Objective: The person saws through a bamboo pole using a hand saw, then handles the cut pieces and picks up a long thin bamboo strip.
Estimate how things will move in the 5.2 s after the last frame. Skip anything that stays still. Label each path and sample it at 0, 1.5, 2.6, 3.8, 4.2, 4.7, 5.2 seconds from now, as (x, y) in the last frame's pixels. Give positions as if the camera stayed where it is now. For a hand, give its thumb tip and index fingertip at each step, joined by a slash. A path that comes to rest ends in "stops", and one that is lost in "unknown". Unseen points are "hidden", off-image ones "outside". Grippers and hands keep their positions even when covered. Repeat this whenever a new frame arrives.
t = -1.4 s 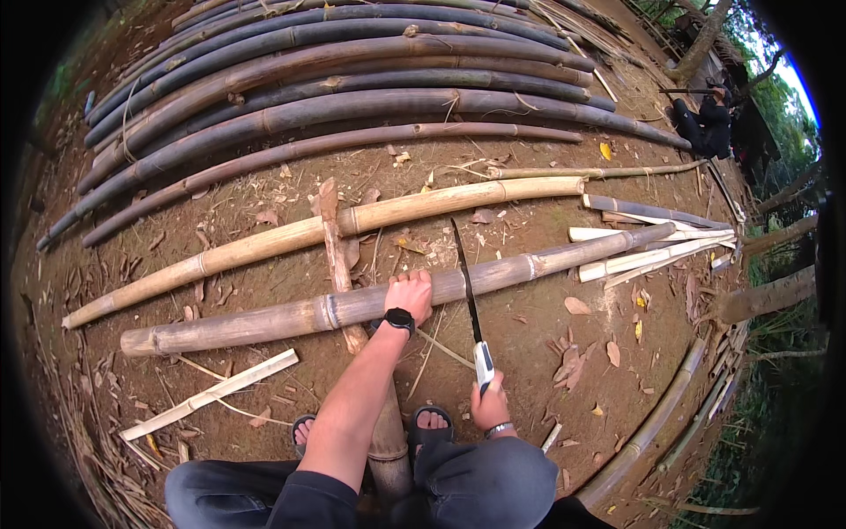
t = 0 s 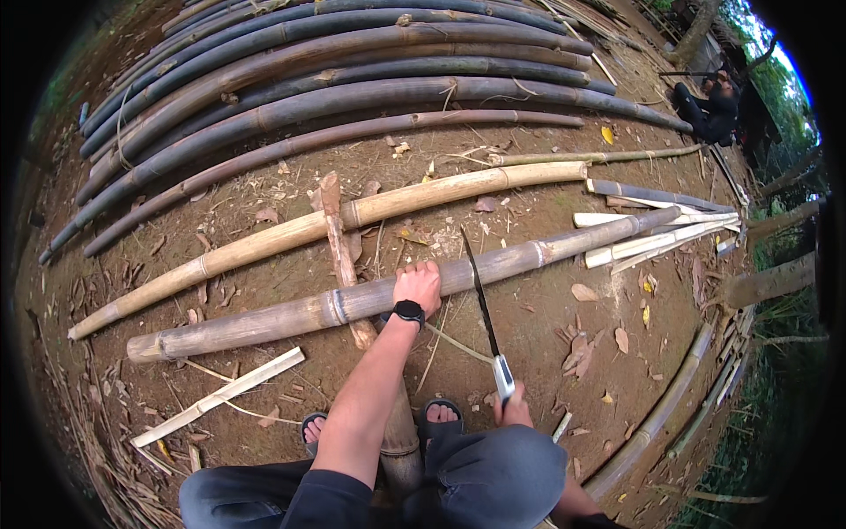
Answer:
hand saw with white and black handle: (498, 357) (489, 365) (496, 351) (497, 335) (497, 339) (490, 345) (498, 342)
right hand: (494, 400)/(512, 387) (485, 410)/(504, 394) (497, 400)/(514, 386) (501, 388)/(522, 366) (498, 384)/(516, 367) (488, 395)/(507, 376) (497, 391)/(517, 371)

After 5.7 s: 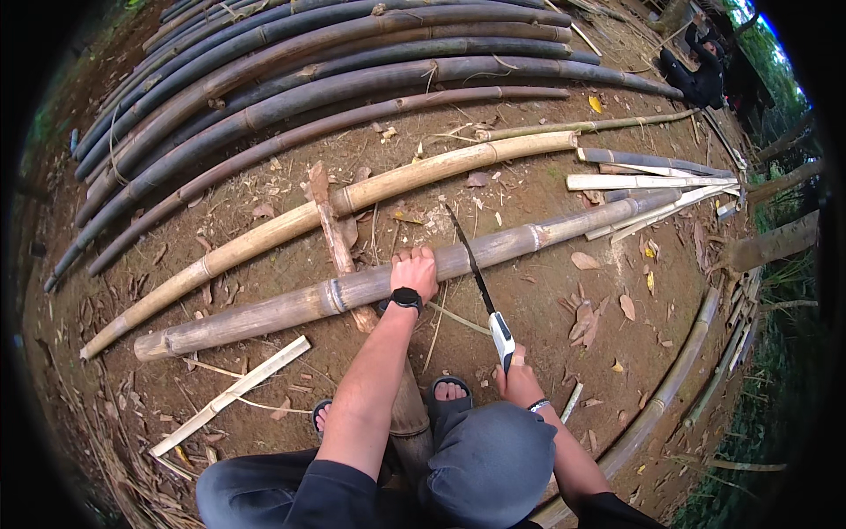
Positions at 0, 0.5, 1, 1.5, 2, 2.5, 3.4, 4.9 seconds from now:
hand saw with white and black handle: (494, 315) (487, 311) (498, 324) (505, 363) (485, 309) (499, 347) (496, 351) (477, 314)
right hand: (498, 369)/(517, 346) (489, 364)/(505, 344) (503, 374)/(518, 356) (503, 407)/(518, 388) (486, 361)/(502, 341) (500, 388)/(518, 371) (502, 398)/(516, 380) (488, 363)/(499, 350)

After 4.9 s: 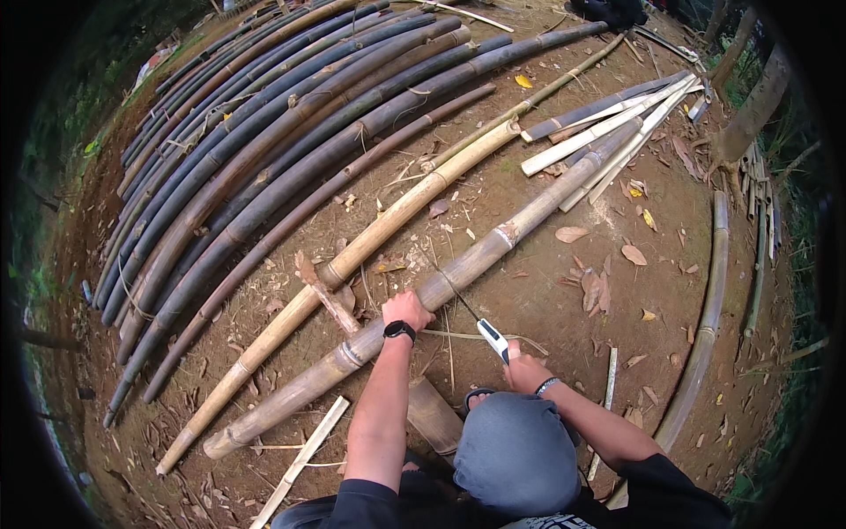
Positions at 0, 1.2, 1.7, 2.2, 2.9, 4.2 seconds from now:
hand saw with white and black handle: (481, 323) (482, 313) (495, 329) (486, 302) (505, 331) (496, 311)
thick grey-brown bamboo pole: (431, 294) (422, 276) (425, 278) stops
left hand: (433, 318)/(411, 305) (416, 293)/(401, 277) (423, 295)/(408, 283) stops
right hand: (507, 363)/(514, 348) (501, 357)/(509, 339) (510, 372)/(520, 350) (504, 348)/(516, 329) (525, 378)/(535, 355) (520, 360)/(526, 335)

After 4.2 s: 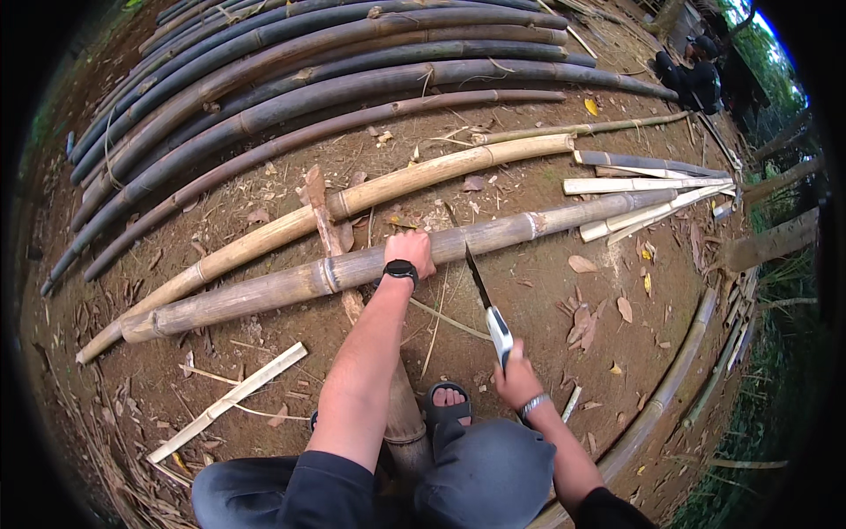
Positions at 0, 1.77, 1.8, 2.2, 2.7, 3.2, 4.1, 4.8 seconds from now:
hand saw with white and black handle: (490, 309) (482, 309) (484, 296) (476, 295) (484, 294) (493, 336) (494, 334) (488, 308)
right hand: (498, 366)/(512, 344) (496, 366)/(509, 345) (495, 358)/(510, 337) (484, 352)/(497, 332) (494, 351)/(507, 333) (496, 381)/(511, 357) (500, 382)/(514, 359) (498, 372)/(514, 351)

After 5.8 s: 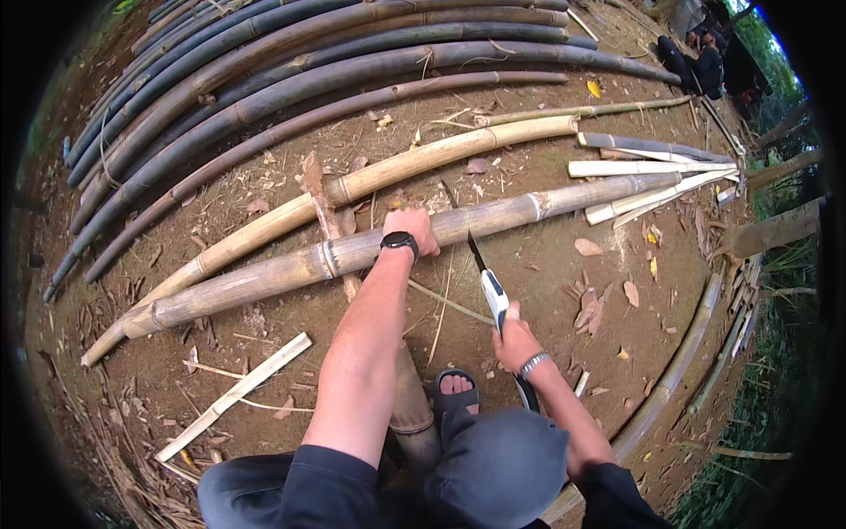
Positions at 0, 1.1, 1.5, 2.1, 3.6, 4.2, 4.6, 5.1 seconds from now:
hand saw with white and black handle: (485, 272) (492, 295) (485, 292) (489, 274) (492, 276) (491, 281) (483, 304) (482, 282)
right hand: (497, 329)/(509, 306) (503, 351)/(518, 329) (501, 354)/(518, 331) (505, 335)/(519, 306) (500, 336)/(514, 312) (503, 347)/(519, 322) (501, 363)/(513, 340) (504, 343)/(509, 322)

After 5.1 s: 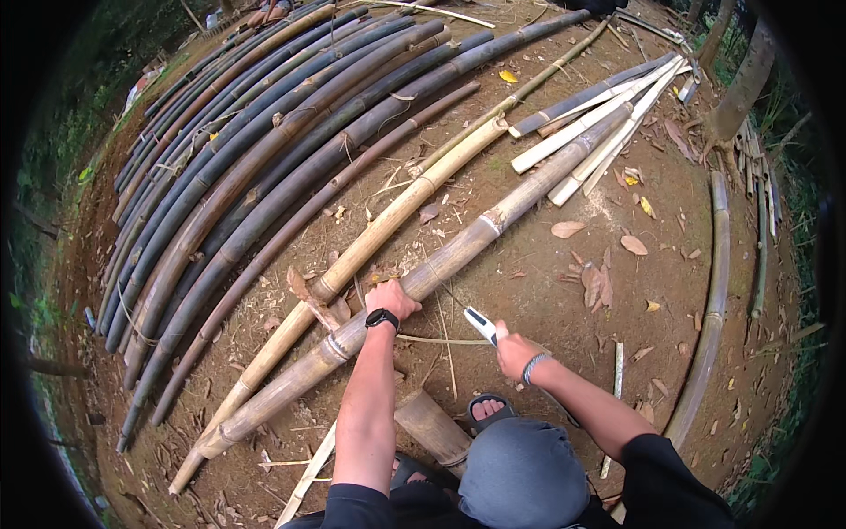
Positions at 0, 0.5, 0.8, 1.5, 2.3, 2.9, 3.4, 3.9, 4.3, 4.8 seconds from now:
hand saw with white and black handle: (469, 311) (493, 342) (482, 337) (472, 316) (491, 341) (490, 337) (479, 309) (504, 348) (492, 322) (505, 341)
right hand: (511, 355)/(509, 334) (529, 377)/(529, 364) (515, 369)/(516, 350) (505, 357)/(508, 333) (523, 385)/(526, 361) (526, 382)/(530, 362) (514, 353)/(517, 326) (533, 383)/(537, 361) (525, 362)/(532, 334) (528, 384)/(534, 362)

